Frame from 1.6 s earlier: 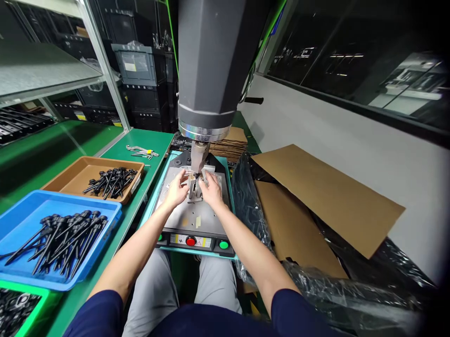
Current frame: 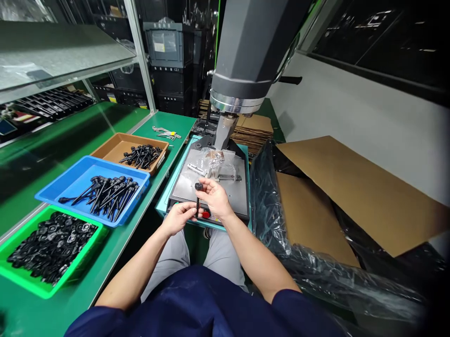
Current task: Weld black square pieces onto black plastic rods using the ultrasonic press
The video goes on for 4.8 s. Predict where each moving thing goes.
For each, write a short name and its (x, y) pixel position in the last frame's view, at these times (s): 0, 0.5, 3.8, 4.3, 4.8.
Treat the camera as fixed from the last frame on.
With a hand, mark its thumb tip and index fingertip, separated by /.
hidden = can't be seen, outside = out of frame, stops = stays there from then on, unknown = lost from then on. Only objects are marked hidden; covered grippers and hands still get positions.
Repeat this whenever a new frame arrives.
black plastic rod with square head: (198, 200) (159, 181) hidden hidden hidden
left hand: (198, 209)/(202, 207) (161, 181)/(160, 179) (178, 244)/(184, 234) (181, 223)/(179, 219) (188, 221)/(185, 219)

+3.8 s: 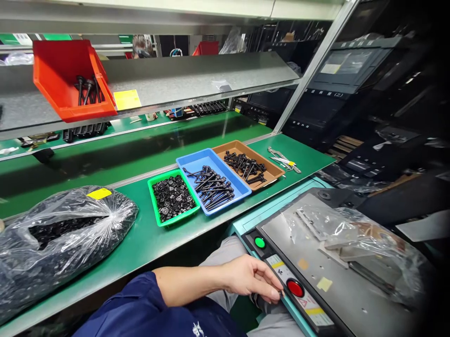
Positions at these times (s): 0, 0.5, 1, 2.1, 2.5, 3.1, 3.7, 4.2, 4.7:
black plastic rod with square head: hidden (338, 313) (352, 332) (364, 319) (377, 281) (366, 260) hidden hidden hidden
clear plastic film sheet: (359, 239) (359, 239) (359, 239) (359, 239) (359, 239) (360, 228) (401, 249) (389, 236) (389, 239)
left hand: (282, 299)/(282, 289) (297, 281)/(288, 269) (309, 288)/(295, 276) (355, 324)/(368, 296) (376, 290)/(373, 263) (376, 235)/(377, 235) (392, 231)/(392, 231) (386, 230)/(385, 228) (377, 229)/(379, 230)

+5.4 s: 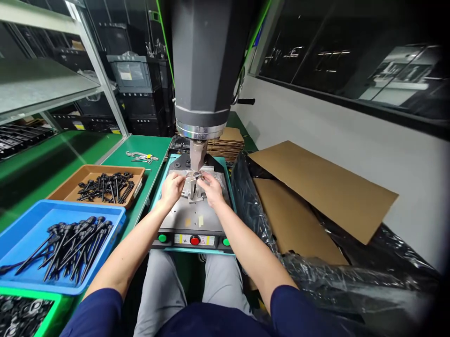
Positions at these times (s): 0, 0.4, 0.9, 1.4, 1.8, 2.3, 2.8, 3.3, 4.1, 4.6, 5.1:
clear plastic film sheet: (190, 182) (190, 183) (183, 184) (179, 187) (186, 188) (191, 184) stops
left hand: (185, 179)/(187, 179) (174, 185)/(176, 183) (158, 186)/(160, 187) (148, 191)/(150, 190) (158, 198)/(158, 189) (164, 204)/(161, 191) (150, 226)/(147, 222) (161, 236)/(153, 230) (162, 237)/(153, 230) (168, 224)/(164, 219) (180, 198)/(180, 195)
right hand: (200, 178)/(202, 174) (215, 180)/(214, 182) (200, 196)/(199, 195) (191, 209)/(187, 206) (196, 210)/(193, 206) (194, 230)/(194, 225) (219, 242)/(220, 244) (230, 242)/(239, 238) (228, 243)/(240, 230) (234, 240)/(240, 231) (200, 231)/(197, 227)

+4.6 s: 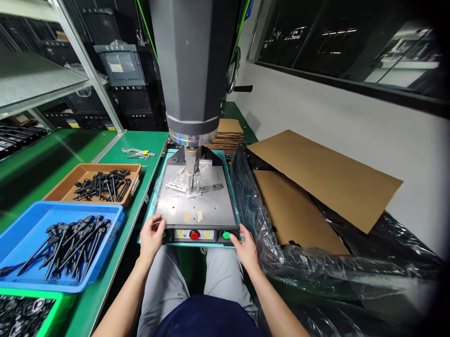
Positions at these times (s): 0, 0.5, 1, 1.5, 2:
black plastic rod with square head: (193, 182) (193, 182) (191, 183) (195, 196) (198, 217)
clear plastic film sheet: (186, 181) (186, 181) (174, 180) (187, 181) (191, 186)
left hand: (165, 221)/(161, 217) (176, 195)/(177, 192) (176, 176)/(176, 171) (186, 178)/(185, 173) (195, 227)/(196, 222)
right hand: (232, 234)/(239, 224) (199, 227)/(195, 223) (192, 176)/(192, 169) (195, 197)/(196, 190) (204, 203)/(206, 199)

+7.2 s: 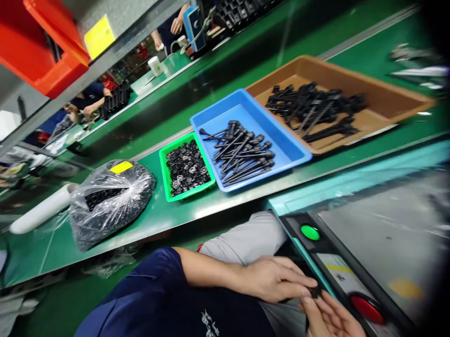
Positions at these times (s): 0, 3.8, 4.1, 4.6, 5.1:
left hand: (306, 293)/(314, 280) outside outside outside outside

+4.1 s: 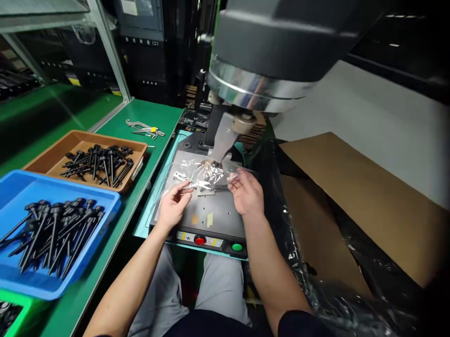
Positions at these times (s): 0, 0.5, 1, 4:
clear plastic film sheet: (210, 175) (199, 180) (207, 179) hidden
left hand: (191, 194)/(189, 183) (181, 195)/(177, 188) (175, 197)/(173, 191) unknown
right hand: (244, 173)/(239, 171) (228, 193)/(227, 192) (228, 210)/(225, 208) unknown

